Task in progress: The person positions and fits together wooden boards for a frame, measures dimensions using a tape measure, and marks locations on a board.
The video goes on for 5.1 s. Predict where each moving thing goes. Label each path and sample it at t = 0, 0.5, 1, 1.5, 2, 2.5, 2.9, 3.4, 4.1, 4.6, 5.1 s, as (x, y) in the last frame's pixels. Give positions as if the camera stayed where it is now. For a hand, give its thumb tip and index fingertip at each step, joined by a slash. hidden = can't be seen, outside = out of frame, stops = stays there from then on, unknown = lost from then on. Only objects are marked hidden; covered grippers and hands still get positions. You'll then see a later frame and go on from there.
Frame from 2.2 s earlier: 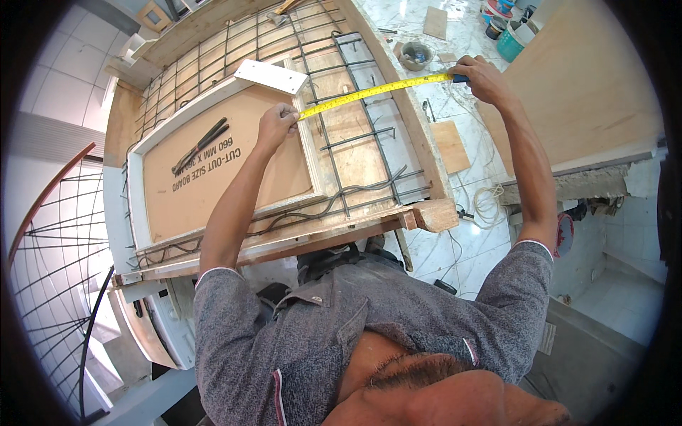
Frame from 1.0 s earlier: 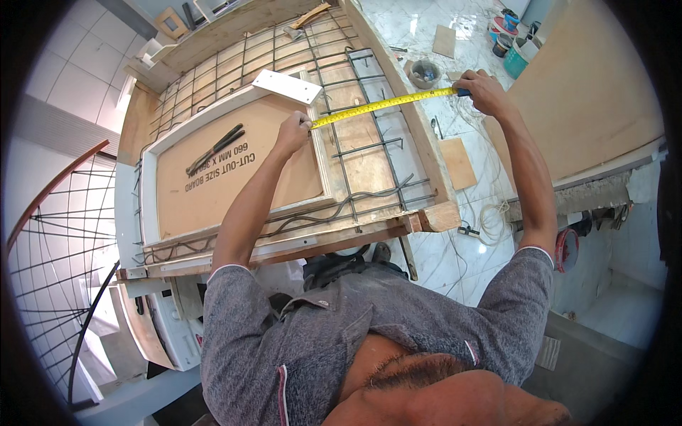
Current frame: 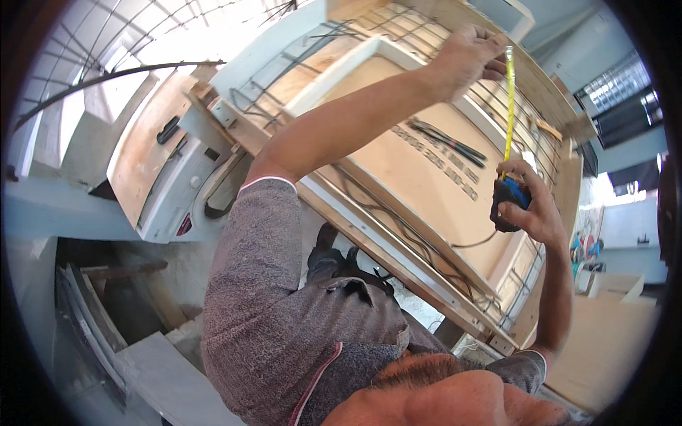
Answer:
blue and black tape measure with yellow blade: (509, 202) (327, 33) (249, 22) (280, 41) (285, 43) (277, 36) (257, 26) stops
left hand: (505, 43)/(501, 51) outside/(356, 20) (261, 21)/(260, 26) (285, 44)/(285, 42) (290, 46)/(283, 46) (289, 44)/(284, 44) (267, 34)/(263, 35) (269, 34)/(272, 35) (270, 33)/(273, 34) (270, 33)/(273, 36) (268, 32)/(267, 34)
right hand: (508, 208)/(505, 169) (342, 10)/(341, 8) (341, 15)/(345, 19) (345, 63)/(346, 64) (349, 67)/(348, 67) (349, 68)/(347, 68) (351, 68)/(348, 69) (351, 68)/(348, 69) (353, 69)/(349, 69) (351, 68)/(348, 69) (354, 67)/(351, 64)

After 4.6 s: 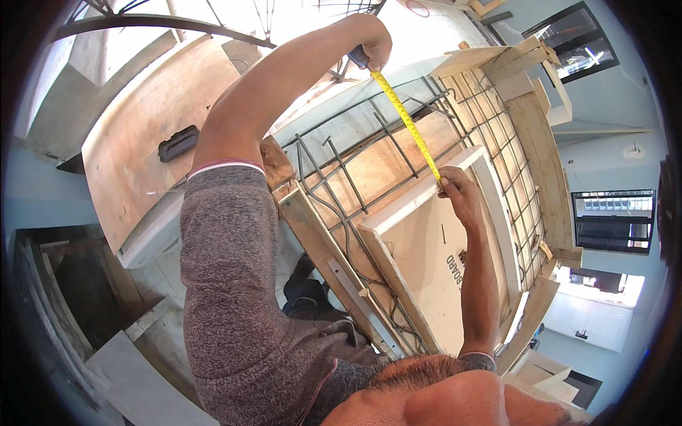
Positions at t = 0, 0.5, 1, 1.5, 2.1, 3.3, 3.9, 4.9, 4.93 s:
left hand: (369, 68)/(368, 70) (370, 67)/(363, 65) (362, 68)/(356, 68) (363, 66)/(366, 68) (366, 66)/(364, 67) (363, 65)/(356, 65) stops
right hand: (445, 180)/(438, 176) (447, 180)/(444, 170) (426, 212)/(418, 209) (430, 207)/(422, 201) (427, 211)/(419, 204) (446, 184)/(441, 182) stops

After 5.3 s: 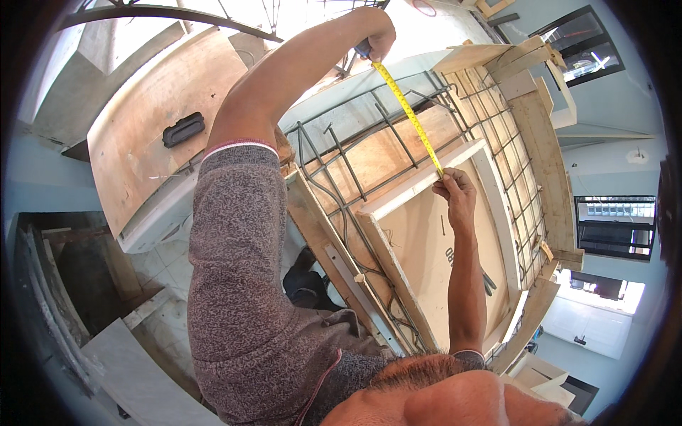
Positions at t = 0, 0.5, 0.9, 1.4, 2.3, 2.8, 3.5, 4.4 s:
blue and black tape measure with yellow blade: (364, 48) (370, 44) (491, 166) (529, 369) (496, 379) (498, 377) (495, 383) (500, 382)
left hand: (371, 56)/(370, 66) (381, 56)/(378, 52) (531, 159)/(522, 157) (551, 346)/(549, 342) (485, 335)/(482, 333) (485, 337)/(482, 333) (483, 334)/(481, 330) (492, 333)/(491, 329)
right hand: (447, 175)/(443, 172) (457, 184)/(452, 179) (546, 245)/(545, 214) (523, 374)/(535, 353) (493, 383)/(496, 372) (495, 381)/(498, 370) (492, 387)/(493, 377) (497, 388)/(503, 376)

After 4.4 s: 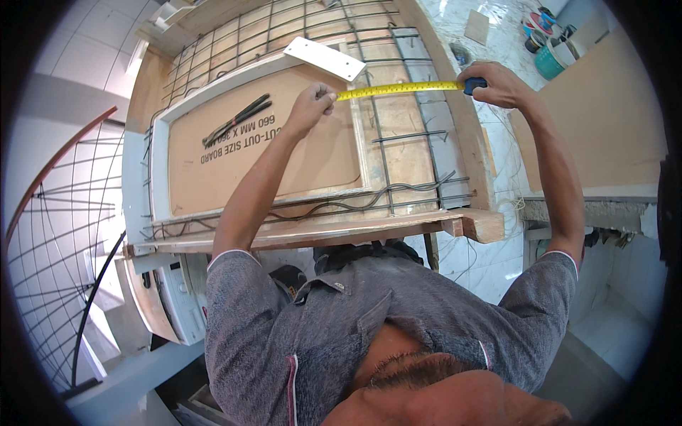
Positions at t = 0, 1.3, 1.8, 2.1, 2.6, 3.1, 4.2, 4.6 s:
blue and black tape measure with yellow blade: (474, 85) (236, 201) (277, 179) (322, 173) (255, 182) (268, 188) (281, 192) (284, 191)
rectangular wooden frame with white corner brace: (256, 133) (268, 140) (270, 146) (275, 147) (273, 149) (273, 159) (273, 147) (281, 142)
left hand: (334, 97)/(333, 96) (152, 178)/(148, 168) (161, 183)/(154, 167) (166, 189)/(157, 174) (168, 199)/(157, 180) (167, 203)/(155, 183) (167, 200)/(155, 180) (174, 122)/(166, 110)
right hand: (482, 95)/(467, 77) (219, 202)/(247, 178) (263, 172)/(284, 148) (307, 172)/(330, 137) (258, 192)/(250, 172) (267, 208)/(266, 191) (282, 207)/(282, 202) (285, 206)/(285, 201)

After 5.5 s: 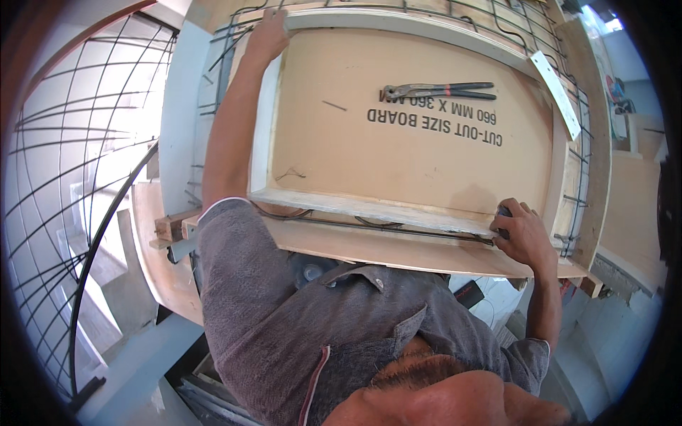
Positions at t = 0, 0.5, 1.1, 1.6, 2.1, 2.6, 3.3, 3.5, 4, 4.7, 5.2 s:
blue and black tape measure with yellow blade: (503, 222) (503, 221) (501, 221) (500, 220) (500, 219) (500, 220) (515, 219) (520, 200) (529, 162) (517, 131) (517, 136)
rectangular wooden frame with white corner brace: (413, 126) (422, 120) (428, 121) (428, 120) (427, 120) (434, 122) (429, 129) (426, 129) (427, 136) stops
left hand: (285, 29)/(285, 10) (418, 13)/(406, 10) (421, 18)/(405, 16) (423, 13)/(403, 12) (428, 12)/(404, 17) (424, 12)/(401, 19) (425, 5)/(406, 13) (424, 6)/(407, 14) (397, 54)/(394, 30) (359, 111)/(353, 69) (355, 107)/(353, 70)
right hand: (499, 241)/(499, 232) (497, 241)/(497, 231) (496, 241)/(497, 232) (495, 239)/(497, 232) (495, 238)/(497, 231) (495, 238)/(496, 231) (500, 242)/(504, 225) (513, 207)/(514, 181) (530, 169)/(524, 142) (519, 134)/(516, 120) (521, 142)/(516, 130)

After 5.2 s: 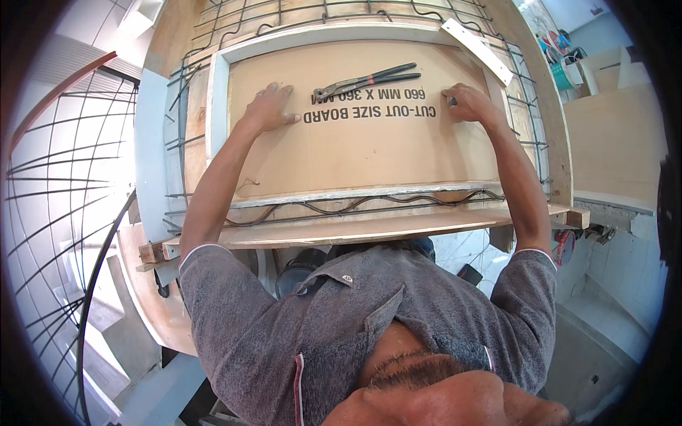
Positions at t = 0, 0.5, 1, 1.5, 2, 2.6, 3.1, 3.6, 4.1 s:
blue and black tape measure with yellow blade: (452, 101) (456, 108) (459, 109) (459, 109) (459, 110) (488, 104) (487, 134) stops
rectangular wooden frame with white corner brace: (354, 115) (354, 115) (354, 115) (343, 125) (334, 124) (376, 115) (378, 116) (371, 121) (369, 117)
left hand: (296, 117)/(288, 86) (297, 122)/(289, 90) (269, 131)/(246, 107) (268, 135)/(243, 112) (265, 136)/(243, 114) (258, 136)/(241, 114) (256, 136)/(240, 114) stops
right hand: (457, 105)/(450, 97) (457, 109)/(448, 91) (461, 112)/(450, 90) (460, 113)/(450, 91) (460, 115)/(450, 92) (479, 101)/(477, 84) (476, 113)/(481, 111) stops

